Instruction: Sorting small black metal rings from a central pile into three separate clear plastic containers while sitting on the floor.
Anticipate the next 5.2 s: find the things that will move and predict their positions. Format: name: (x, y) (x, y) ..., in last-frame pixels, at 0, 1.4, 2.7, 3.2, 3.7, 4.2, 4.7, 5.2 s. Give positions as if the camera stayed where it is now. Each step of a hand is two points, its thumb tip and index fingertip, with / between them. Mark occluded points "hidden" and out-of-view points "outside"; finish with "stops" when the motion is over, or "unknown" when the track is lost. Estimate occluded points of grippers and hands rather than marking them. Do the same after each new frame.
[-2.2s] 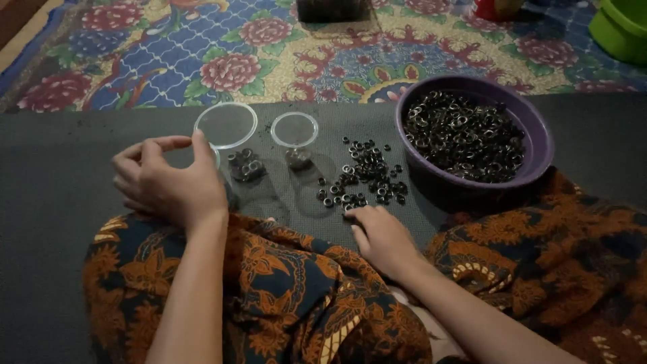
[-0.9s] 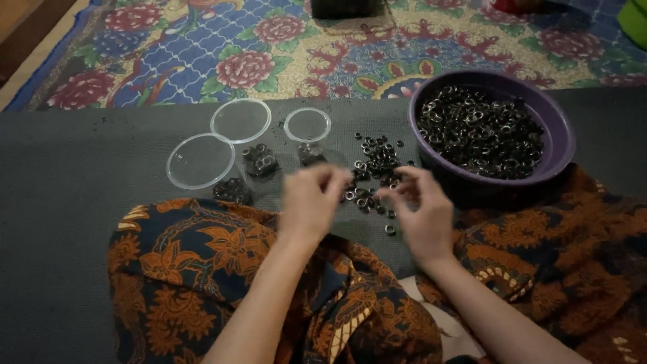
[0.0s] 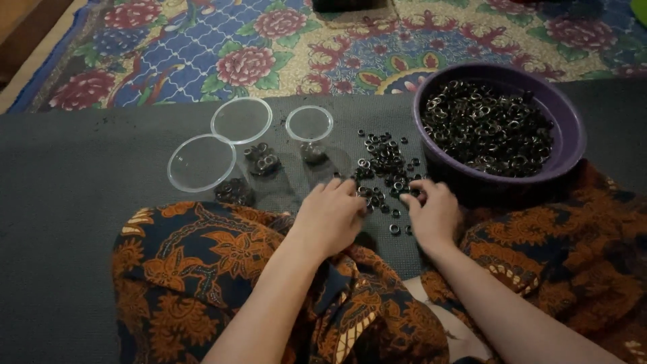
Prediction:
small black metal ring: hidden hidden (387, 194) (391, 195) (305, 169) (211, 141) hidden hidden
left hand: (353, 217)/(357, 213) (322, 155)/(331, 147) (382, 195)/(384, 199) (388, 193)/(385, 197) (303, 138)/(307, 141) (218, 151)/(201, 145) (209, 140)/(191, 123) (378, 193)/(382, 195)
right hand: (405, 200)/(411, 190) (390, 196)/(387, 184) (385, 205)/(383, 193) (389, 200)/(384, 192) (386, 198)/(386, 184) (396, 204)/(390, 192) (379, 215)/(379, 207) (390, 198)/(386, 185)

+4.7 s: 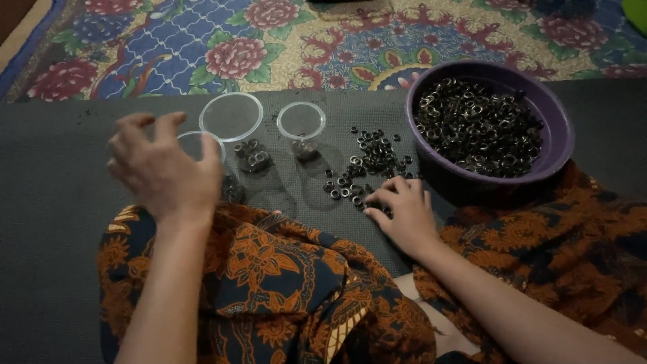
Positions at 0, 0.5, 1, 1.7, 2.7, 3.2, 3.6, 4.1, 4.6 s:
left hand: (196, 134)/(177, 117) (370, 189)/(373, 191) (374, 191)/(376, 194) (189, 142)/(179, 145) (361, 179)/(368, 185) (186, 138)/(171, 151) (334, 179)/(331, 149) (375, 188)/(374, 182) (236, 115)/(226, 88)
right hand: (370, 211)/(371, 202) (382, 194)/(378, 181) (378, 198)/(378, 189) (383, 209)/(387, 194) (396, 180)/(395, 175) (400, 186)/(402, 185) (385, 189)/(393, 185) (395, 179)/(377, 191) (397, 193)/(393, 185)

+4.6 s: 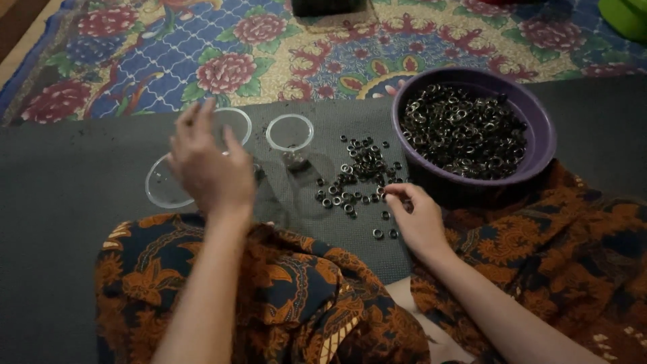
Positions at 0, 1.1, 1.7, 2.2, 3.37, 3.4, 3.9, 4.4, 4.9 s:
small black metal ring: (378, 234) hidden (384, 193) (385, 193) hidden hidden hidden hidden hidden
left hand: (223, 130)/(212, 103) (363, 230)/(366, 222) (377, 206)/(377, 202) (377, 205)/(380, 193) (235, 122)/(220, 101) (244, 126)/(232, 103) (351, 220)/(345, 208) (357, 211)/(350, 204) (370, 195)/(372, 199)
right hand: (387, 200)/(384, 191) (384, 234)/(389, 227) (391, 192)/(391, 192) (392, 192)/(388, 189) (402, 224)/(392, 218) (402, 224)/(392, 218) (384, 229)/(388, 222) (389, 215)/(387, 197) (388, 204)/(391, 189)

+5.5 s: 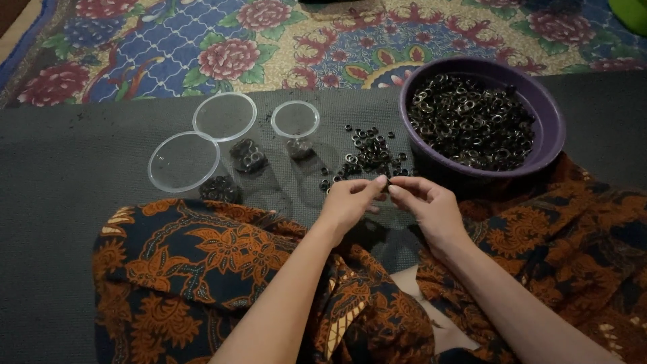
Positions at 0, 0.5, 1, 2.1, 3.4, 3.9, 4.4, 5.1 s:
left hand: (385, 180)/(384, 189) (259, 96)/(264, 101) (263, 107)/(257, 102) (346, 189)/(339, 190) (378, 194)/(374, 182) (282, 104)/(281, 102) (248, 101)/(249, 96) (358, 189)/(352, 187)
right hand: (392, 191)/(395, 182) (383, 200)/(383, 186) (375, 209)/(367, 192) (382, 205)/(379, 197) (385, 189)/(388, 177) (391, 183)/(391, 178) (380, 202)/(378, 191) (372, 205)/(372, 187)

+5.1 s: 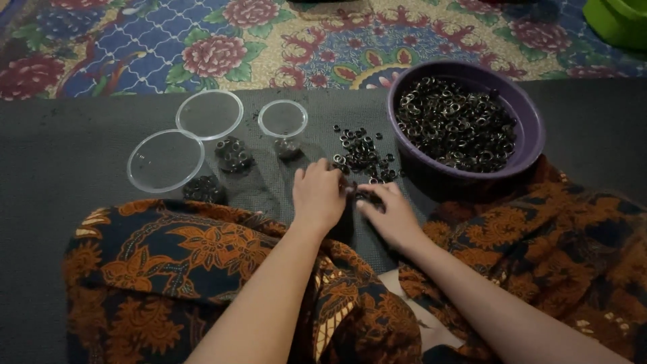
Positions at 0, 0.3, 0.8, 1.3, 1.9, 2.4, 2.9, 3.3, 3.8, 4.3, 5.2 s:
small black metal ring: hidden (371, 184) (375, 183) (374, 182) (370, 184) (183, 114) hidden hidden hidden hidden hidden
small black metal ring: hidden hidden hidden hidden hidden (356, 212) (356, 212) (328, 166) (284, 94) hidden hidden
left hand: (344, 190)/(339, 188) (367, 188)/(366, 185) (364, 187)/(366, 182) (367, 186)/(368, 183) (364, 191)/(364, 183) (182, 120)/(166, 115) (303, 178)/(298, 172) (351, 207)/(352, 205) (282, 101)/(277, 95) (332, 199)/(320, 186) (360, 183)/(356, 181)
right hand: (358, 206)/(359, 188) (369, 192)/(371, 184) (383, 179)/(370, 183) (381, 182)/(375, 182) (376, 186)/(371, 189) (400, 180)/(396, 199) (357, 220)/(357, 205) (361, 208)/(360, 203) (375, 188)/(376, 192) (379, 195)/(384, 194) (376, 196)/(388, 192)

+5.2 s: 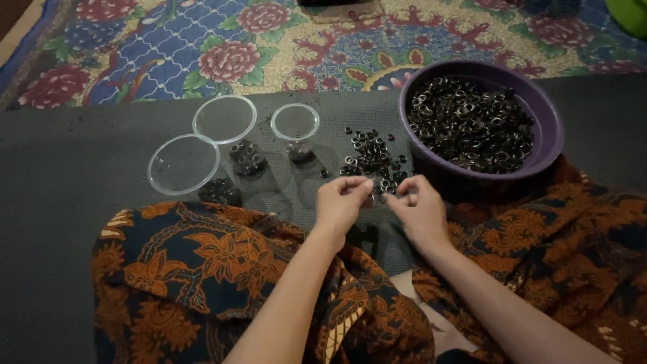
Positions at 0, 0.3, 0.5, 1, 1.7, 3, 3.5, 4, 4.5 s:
left hand: (371, 185)/(367, 183) (373, 184)/(371, 186) (372, 184)/(373, 187) (379, 182)/(376, 188) (237, 87)/(247, 102) (356, 184)/(363, 189) (230, 95)/(218, 83) (373, 174)/(362, 157) (369, 187)/(370, 175)
right hand: (387, 198)/(400, 194) (384, 184)/(385, 176) (375, 193)/(377, 182) (378, 195)/(379, 183) (371, 210)/(370, 195) (369, 195)/(374, 191) (370, 196)/(376, 199) (383, 183)/(385, 165) (367, 194)/(374, 164)

